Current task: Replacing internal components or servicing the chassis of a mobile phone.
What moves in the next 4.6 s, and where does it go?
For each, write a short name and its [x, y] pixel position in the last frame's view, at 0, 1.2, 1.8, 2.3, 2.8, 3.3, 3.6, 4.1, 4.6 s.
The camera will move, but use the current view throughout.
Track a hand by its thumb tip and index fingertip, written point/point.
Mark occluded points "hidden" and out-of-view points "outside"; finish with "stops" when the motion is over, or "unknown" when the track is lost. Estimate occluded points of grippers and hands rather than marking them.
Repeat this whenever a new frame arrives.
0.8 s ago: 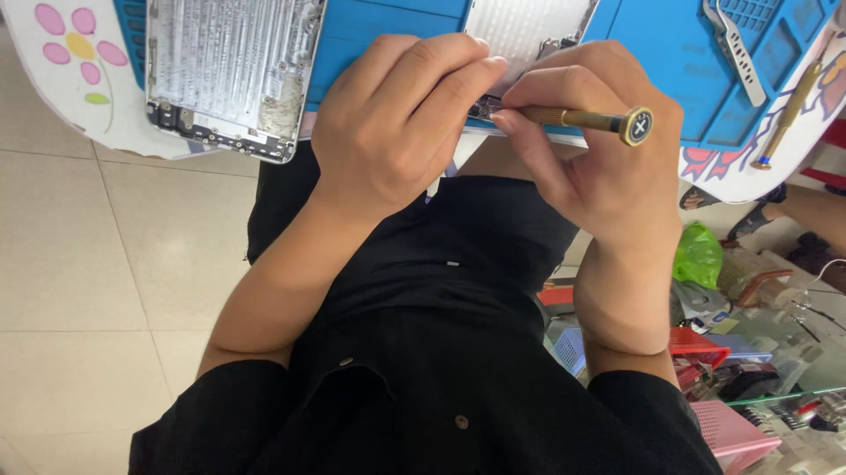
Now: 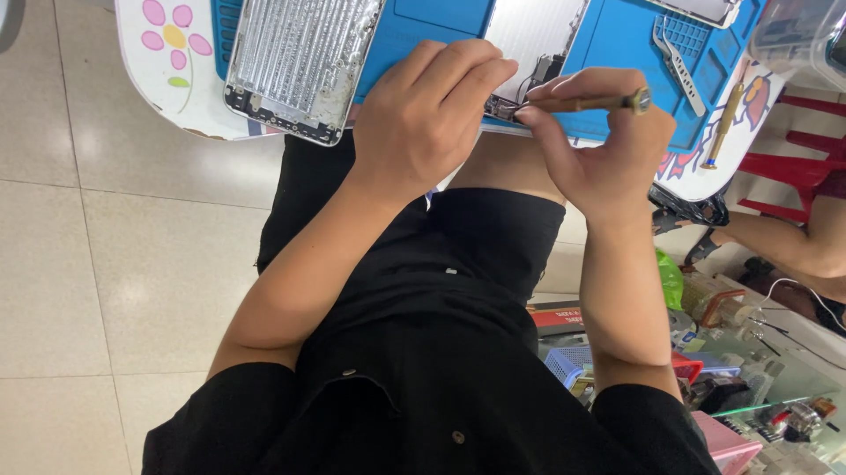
gold precision screwdriver with black collar: [586, 103] [610, 91] [593, 91] [597, 88] [596, 89] [638, 70] [606, 91] [591, 96] [597, 90]
left hand: [469, 87]/[506, 59] [526, 106]/[520, 87] [526, 109]/[512, 94] [531, 107]/[516, 91] [529, 109]/[519, 69] [509, 94]/[506, 89] [494, 69]/[508, 66] [492, 78]/[507, 72] [491, 82]/[508, 71]
right hand: [516, 108]/[559, 91] [555, 100]/[587, 79] [544, 99]/[560, 86] [547, 97]/[565, 82] [546, 99]/[563, 82] [589, 72]/[598, 68] [557, 93]/[570, 83] [542, 95]/[558, 88] [545, 90]/[560, 83]

